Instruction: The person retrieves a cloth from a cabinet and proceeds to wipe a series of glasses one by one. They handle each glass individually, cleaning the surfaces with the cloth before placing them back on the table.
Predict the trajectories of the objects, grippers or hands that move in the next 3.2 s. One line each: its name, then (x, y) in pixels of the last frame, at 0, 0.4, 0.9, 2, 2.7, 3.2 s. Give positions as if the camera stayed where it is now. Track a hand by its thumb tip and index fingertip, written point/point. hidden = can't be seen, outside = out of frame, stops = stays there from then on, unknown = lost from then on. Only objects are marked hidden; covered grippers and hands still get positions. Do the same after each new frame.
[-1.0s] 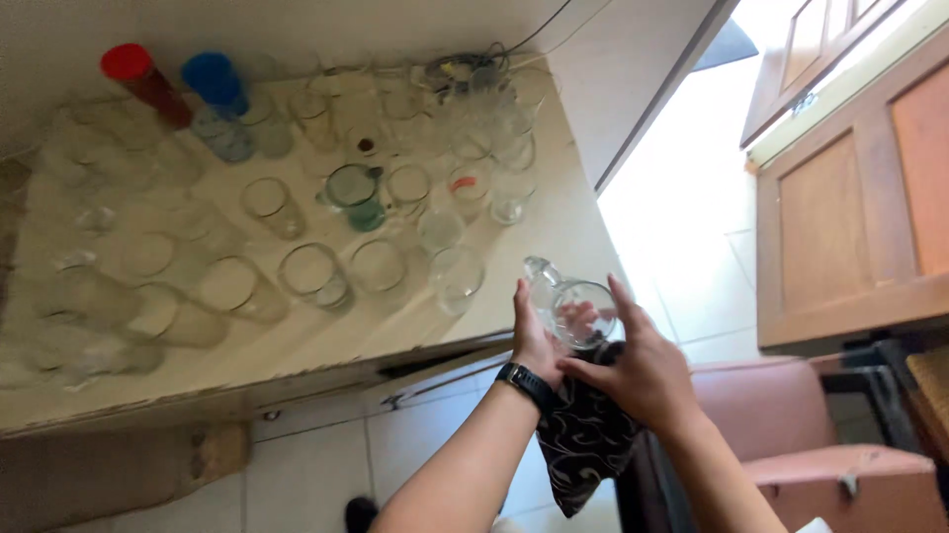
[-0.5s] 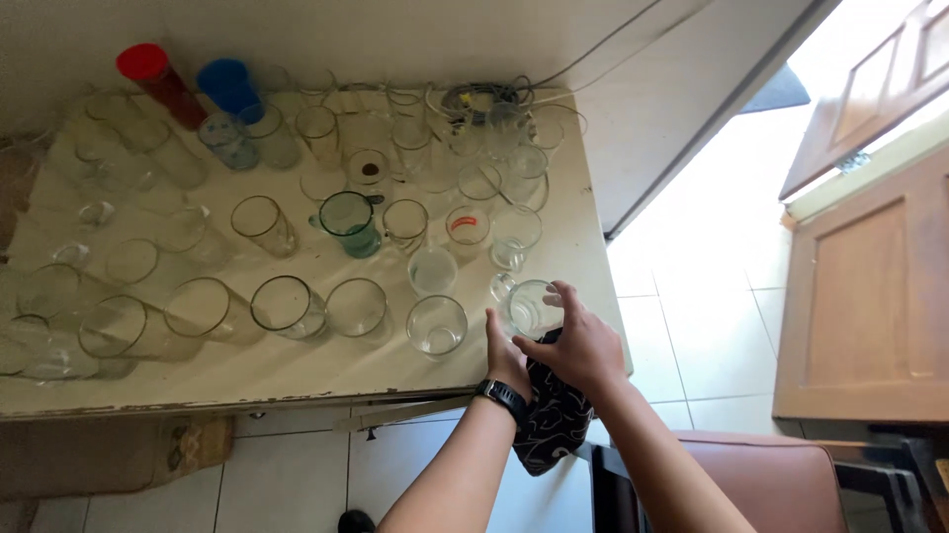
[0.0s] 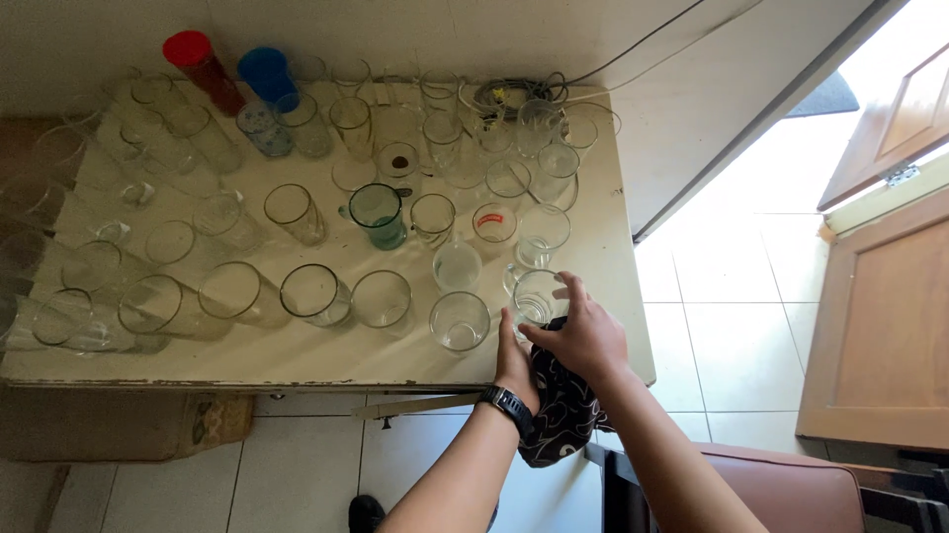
clear glass mug with handle: (537, 301) (521, 312) stops
dark cloth with white swirls: (562, 406) (561, 443) (355, 345) (144, 59) (75, 35) outside
tall clear drinking glass: (98, 170) (98, 170) (98, 170) (113, 222) (1, 170) outside
left hand: (502, 307)/(557, 322) (555, 372)/(588, 373) (289, 269)/(330, 239) (125, 238)/(84, 188) outside outside
right hand: (522, 330)/(563, 271) (562, 372)/(578, 367) (329, 309)/(339, 220) outside outside outside

